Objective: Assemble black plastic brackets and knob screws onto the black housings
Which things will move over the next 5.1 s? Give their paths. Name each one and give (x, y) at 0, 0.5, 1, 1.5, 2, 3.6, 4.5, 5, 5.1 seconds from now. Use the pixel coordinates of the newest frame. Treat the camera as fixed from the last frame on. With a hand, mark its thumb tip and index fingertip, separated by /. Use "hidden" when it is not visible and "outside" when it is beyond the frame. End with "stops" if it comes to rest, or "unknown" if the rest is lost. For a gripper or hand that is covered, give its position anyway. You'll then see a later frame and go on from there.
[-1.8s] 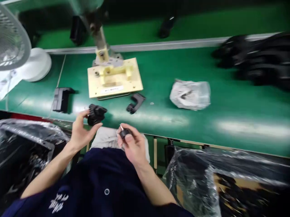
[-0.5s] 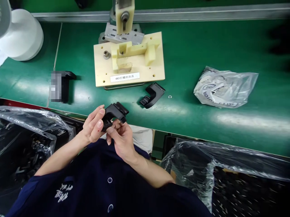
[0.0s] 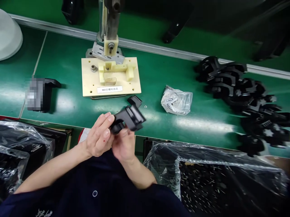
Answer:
black curved plastic bracket: (129, 118) (180, 84) (129, 73) (110, 70) (115, 75) stops
black knob screw: (117, 127) (120, 98) (122, 74) (114, 75) (108, 76) stops
black plastic housing: (270, 49) (270, 49) (270, 49) (270, 49) (270, 49) outside (153, 68) stops
black plastic housing: (174, 29) (174, 29) (174, 29) (174, 29) (174, 29) (174, 29) (186, 50) (195, 67) (195, 73)
left hand: (112, 129)/(110, 132) (88, 131)/(85, 126) (93, 130)/(93, 124) (97, 128)/(101, 123) (141, 134)/(161, 139) (187, 145)/(199, 141) (182, 143)/(196, 139) (170, 142)/(183, 137) (156, 146)/(169, 141)
right hand: (121, 123)/(116, 118) (199, 73)/(199, 75) (126, 62)/(125, 62) (106, 76)/(101, 67) (138, 81)/(133, 70) outside unknown

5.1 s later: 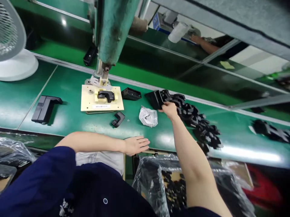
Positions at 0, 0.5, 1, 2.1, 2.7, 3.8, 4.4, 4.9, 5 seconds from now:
tiny metal retaining clip: hidden hidden hidden hidden (154, 120) (120, 128) (102, 133) (98, 133) (101, 133)
left hand: (137, 153)/(146, 148) (75, 130)/(79, 125) (72, 114)/(75, 112) (73, 116)/(76, 113) (71, 117)/(74, 113) (87, 126)/(89, 125) (102, 134)/(101, 135) (100, 129)/(98, 133) (101, 131)/(99, 134)
right hand: (160, 106)/(158, 104) (157, 114)/(155, 112) (128, 106)/(126, 105) (150, 114)/(150, 114) (153, 119)/(152, 117) (121, 125)/(123, 126) (101, 132)/(108, 127) (104, 131)/(103, 132) (102, 132)/(102, 135)

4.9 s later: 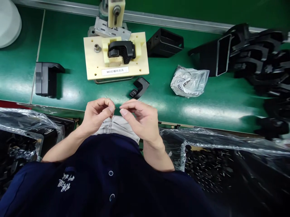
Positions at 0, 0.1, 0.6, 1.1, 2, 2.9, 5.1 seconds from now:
tiny metal retaining clip: (112, 111) (116, 111) (114, 70) (113, 32) (114, 30) hidden hidden
left hand: (115, 106)/(113, 111) (116, 108)/(114, 112) (106, 47)/(107, 47) (113, 25)/(113, 20) (115, 27)/(111, 25) (111, 30)/(108, 27) (83, 90)/(84, 83)
right hand: (120, 108)/(120, 110) (118, 110)/(118, 114) (125, 41)/(121, 49) (115, 25)/(109, 33) (117, 24)/(113, 34) (148, 11)/(143, 25) (149, 96)/(144, 102)

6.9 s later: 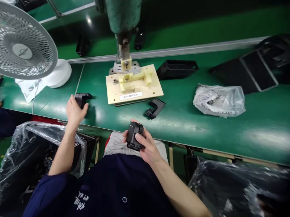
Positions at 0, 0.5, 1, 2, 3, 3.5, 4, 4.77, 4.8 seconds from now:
black curved plastic bracket: (135, 136) (144, 131) (137, 149) (127, 160) (142, 168) (148, 157) (164, 156) (120, 161) (119, 161)
black plastic housing: (82, 101) (85, 119) (112, 136) (113, 154) (100, 170) (103, 174) (102, 174) (110, 156) (110, 157)
left hand: (86, 102)/(77, 97) (86, 120)/(91, 116) (107, 133)/(108, 131) (114, 150)/(111, 134) (106, 165)/(105, 158) (106, 166)/(110, 159) (104, 175)/(107, 171) (109, 146)/(108, 160) (108, 146)/(107, 160)
right hand: (135, 132)/(130, 120) (147, 129)/(137, 120) (140, 158)/(127, 147) (117, 161)/(123, 168) (143, 174)/(144, 172) (144, 166)/(143, 167) (154, 157)/(156, 159) (122, 165)/(125, 164) (122, 165)/(125, 165)

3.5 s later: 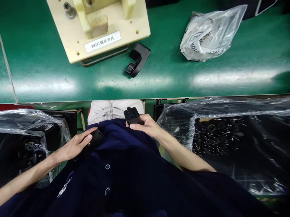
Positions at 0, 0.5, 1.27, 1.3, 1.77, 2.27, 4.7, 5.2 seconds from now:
black curved plastic bracket: (133, 117) (148, 110) (108, 125) (108, 126) (105, 122) (105, 126) outside outside
black plastic housing: (92, 142) (91, 143) (96, 126) (96, 126) (98, 130) (94, 124) outside outside
left hand: (93, 136)/(96, 127) (92, 146)/(96, 139) (90, 119)/(94, 130) (89, 119)/(93, 131) (90, 117)/(96, 124) (89, 118)/(87, 130) unknown
right hand: (130, 127)/(128, 126) (139, 114)/(140, 115) (109, 130)/(112, 128) (109, 130)/(112, 128) (110, 123)/(114, 126) (105, 134)/(110, 133) unknown

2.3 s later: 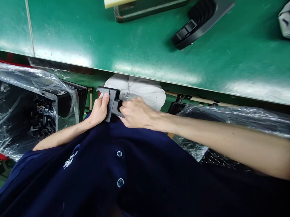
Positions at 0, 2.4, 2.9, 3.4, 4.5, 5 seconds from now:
black plastic housing: hidden hidden hidden hidden (126, 64) (120, 68)
black curved plastic bracket: (202, 22) (202, 22) (202, 22) hidden (225, 23) (225, 32)

